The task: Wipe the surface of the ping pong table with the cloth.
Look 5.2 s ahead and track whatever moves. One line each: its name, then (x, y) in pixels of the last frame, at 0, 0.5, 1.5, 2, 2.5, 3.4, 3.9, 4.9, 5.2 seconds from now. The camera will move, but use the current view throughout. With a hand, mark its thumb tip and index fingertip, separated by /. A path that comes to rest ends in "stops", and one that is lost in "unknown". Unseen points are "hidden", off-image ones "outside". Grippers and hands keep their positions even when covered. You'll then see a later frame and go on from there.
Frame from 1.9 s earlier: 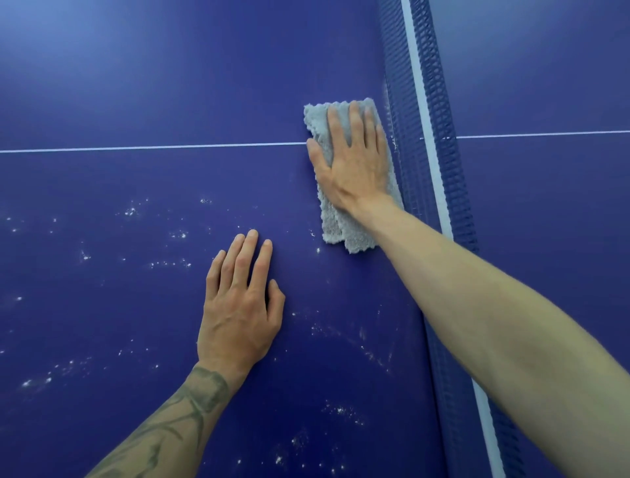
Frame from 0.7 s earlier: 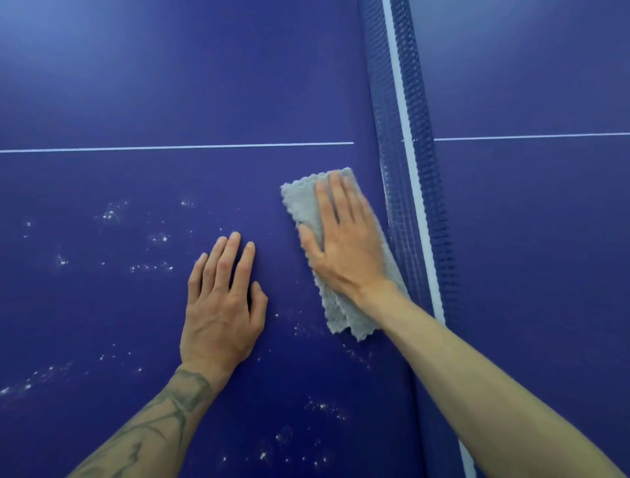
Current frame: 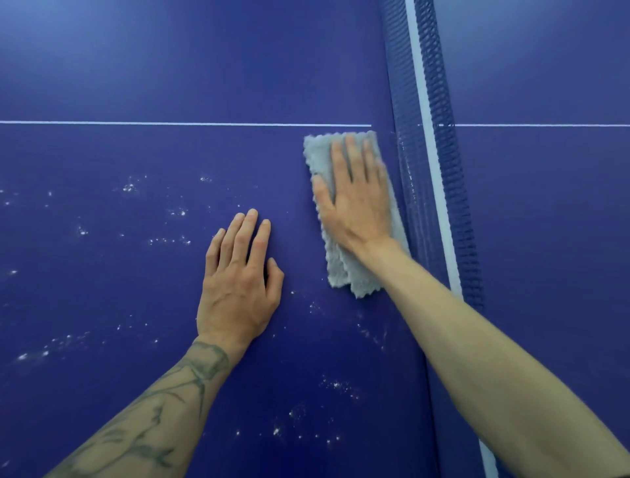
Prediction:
folded gray cloth: (355, 213) (350, 235) (372, 272) (378, 262) (380, 268) (385, 330) (368, 323) (347, 379) (394, 421)
left hand: (264, 256)/(257, 219) (265, 256)/(257, 219) (248, 302)/(232, 263) (248, 302)/(232, 263) (247, 304)/(231, 263) (231, 334)/(215, 293) (233, 372)/(217, 330) stops
right hand: (320, 176)/(344, 140) (316, 207)/(336, 161) (343, 239)/(355, 198) (351, 228)/(371, 188) (356, 233)/(384, 198) (357, 294)/(385, 254) (340, 289)/(370, 250) (317, 340)/(348, 298) (361, 380)/(389, 336)

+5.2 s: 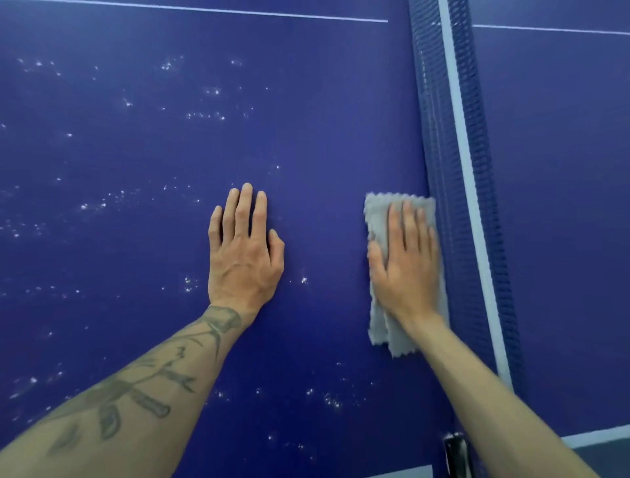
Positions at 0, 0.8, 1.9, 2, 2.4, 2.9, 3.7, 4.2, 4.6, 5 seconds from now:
folded gray cloth: (406, 273) (375, 330) (411, 318) (391, 306) (406, 343) (414, 368) (364, 446) (360, 442) (348, 410) (340, 396)
left hand: (267, 229)/(253, 192) (260, 307)/(246, 269) (260, 307)/(246, 269) (261, 308)/(247, 269) (262, 310)/(248, 272) (254, 385)/(243, 343) (255, 386)/(242, 346) (255, 384)/(243, 345) (253, 386)/(242, 345) (240, 386)/(228, 348)
right hand: (377, 241)/(402, 204) (341, 306)/(354, 262) (383, 288)/(406, 250) (364, 276)/(391, 240) (379, 312)/(405, 274) (389, 336)/(419, 299) (327, 422)/(343, 377) (325, 424)/(343, 379) (312, 381)/(340, 336) (316, 361)/(349, 327)

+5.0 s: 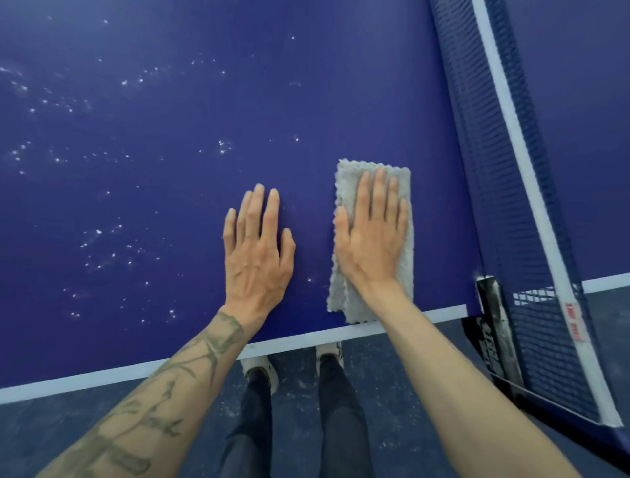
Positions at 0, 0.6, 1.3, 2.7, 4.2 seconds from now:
folded gray cloth: (372, 240) (261, 270) (305, 273) (275, 273) (302, 141)
left hand: (279, 226)/(265, 190) (164, 213)/(147, 176) (161, 211)/(144, 175) (160, 211)/(145, 174) (157, 99)/(139, 69)
right hand: (347, 209)/(376, 175) (231, 241)/(255, 199) (275, 247)/(291, 204) (250, 250)/(262, 207) (268, 119)/(280, 75)

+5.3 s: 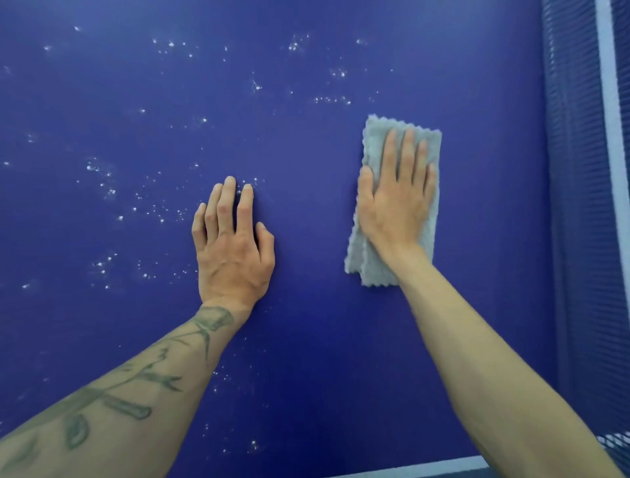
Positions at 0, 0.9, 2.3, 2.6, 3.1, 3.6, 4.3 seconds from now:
folded gray cloth: (395, 201) (396, 184) (344, 130) (315, 117) (308, 124) (256, 88) (274, 102)
left hand: (253, 222)/(237, 186) (251, 217)/(236, 183) (250, 177)/(233, 141) (250, 179)/(233, 142) (205, 185)/(185, 148) (195, 192)/(174, 153) (193, 192)/(175, 155)
right hand: (373, 169)/(404, 130) (364, 153)/(390, 109) (306, 110)/(316, 61) (277, 87)/(301, 40) (272, 92)/(297, 44) (211, 56)/(226, 5) (231, 81)/(233, 28)

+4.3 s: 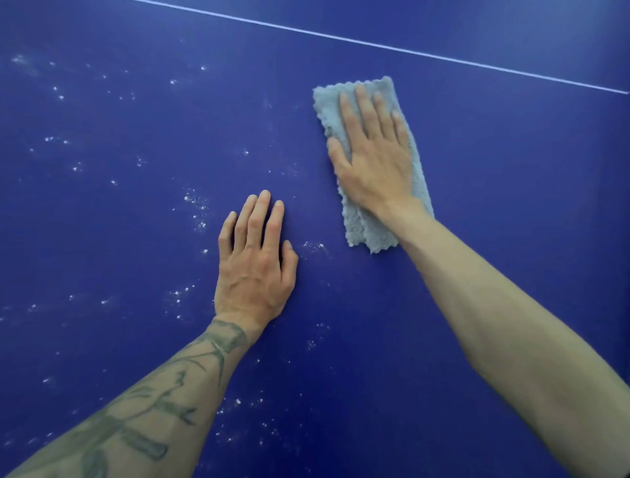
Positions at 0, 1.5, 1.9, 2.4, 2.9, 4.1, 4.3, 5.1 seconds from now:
folded gray cloth: (371, 164) (365, 182) (371, 213) (379, 247) (379, 278) (277, 307) (347, 342) (293, 353)
left hand: (279, 238)/(270, 200) (237, 270)/(229, 229) (237, 270)/(226, 230) (237, 271)/(226, 230) (235, 272)/(226, 231) (206, 328)/(197, 286) stops
right hand: (336, 139)/(348, 91) (342, 163)/(373, 126) (344, 198)/(366, 157) (351, 232)/(376, 191) (354, 259)/(386, 222) (244, 302)/(263, 254) (315, 330)/(336, 286) (263, 342)/(286, 299)

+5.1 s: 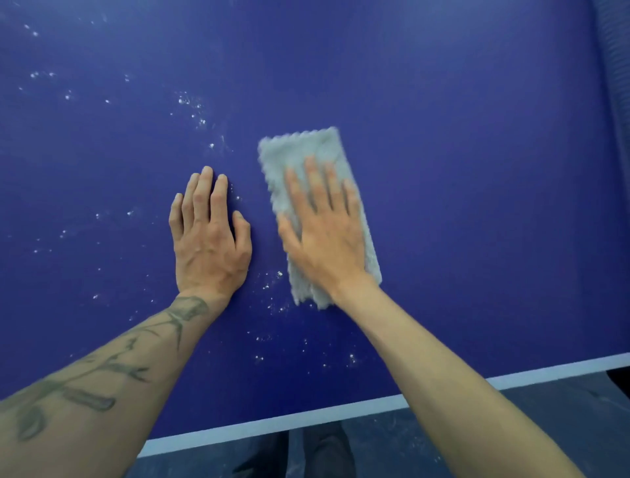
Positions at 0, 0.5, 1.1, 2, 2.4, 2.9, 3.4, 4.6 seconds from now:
folded gray cloth: (318, 217) (303, 265) (347, 311) (320, 343) (345, 317) (335, 312) (267, 296) (230, 342)
left hand: (230, 211)/(213, 176) (224, 237)/(207, 203) (226, 297)/(210, 258) (223, 298)/(210, 260) (224, 298)/(211, 260) (223, 298)/(210, 258) (174, 290)/(158, 251) (81, 276)/(59, 235)
right hand: (288, 212)/(298, 167) (271, 264)/(280, 217) (316, 310)/(321, 263) (291, 340)/(296, 295) (313, 306)/(332, 262) (303, 302)/(322, 258) (233, 285)/(255, 242) (202, 329)/(219, 285)

